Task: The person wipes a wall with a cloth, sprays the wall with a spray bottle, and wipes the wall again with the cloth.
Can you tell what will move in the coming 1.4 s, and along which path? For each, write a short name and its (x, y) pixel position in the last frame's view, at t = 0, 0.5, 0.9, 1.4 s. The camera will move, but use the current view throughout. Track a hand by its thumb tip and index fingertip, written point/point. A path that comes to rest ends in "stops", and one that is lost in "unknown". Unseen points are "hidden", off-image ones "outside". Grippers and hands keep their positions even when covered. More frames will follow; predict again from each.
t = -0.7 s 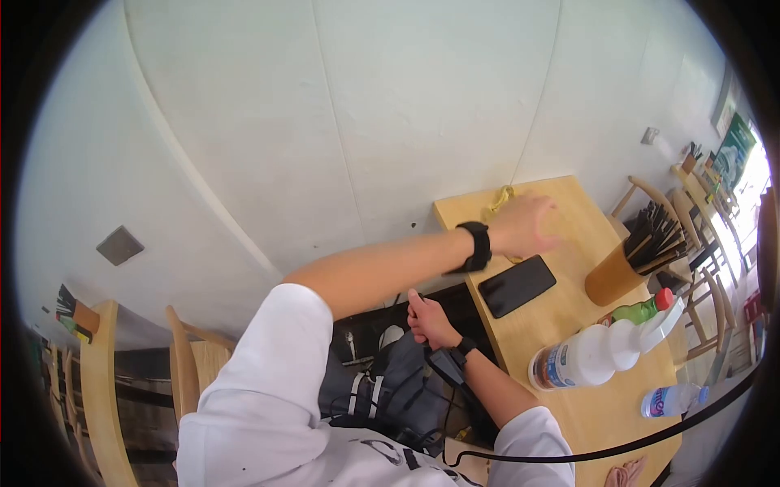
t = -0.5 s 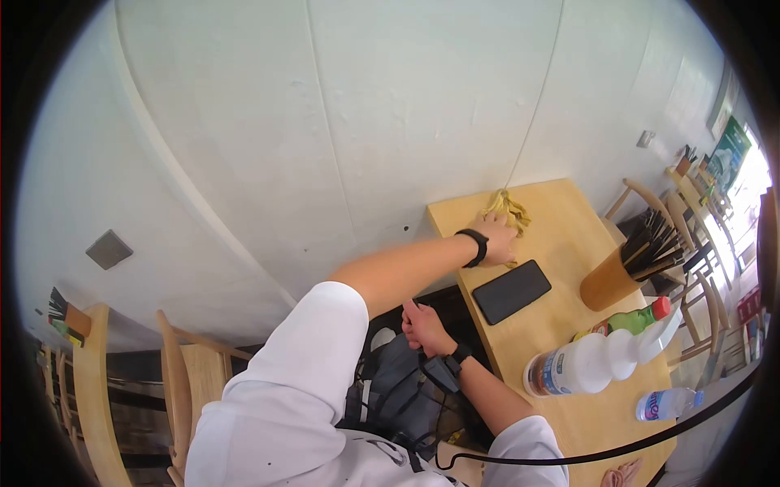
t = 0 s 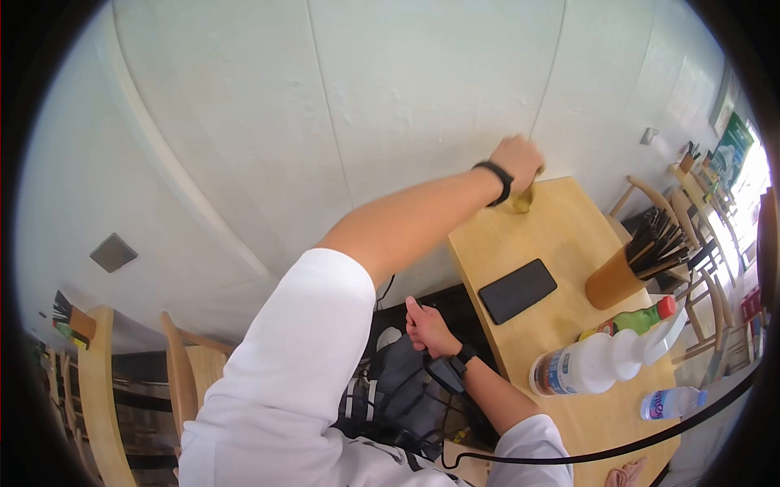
yellow cloth: (525, 192) (505, 145) (316, 170) (221, 28)
left hand: (529, 171)/(533, 172) (481, 133)/(488, 123) (274, 159)/(291, 144) (206, 72)/(188, 52)
right hand: (408, 298)/(413, 322) (401, 309)/(407, 333) (396, 323)/(405, 346) (397, 317)/(404, 340)

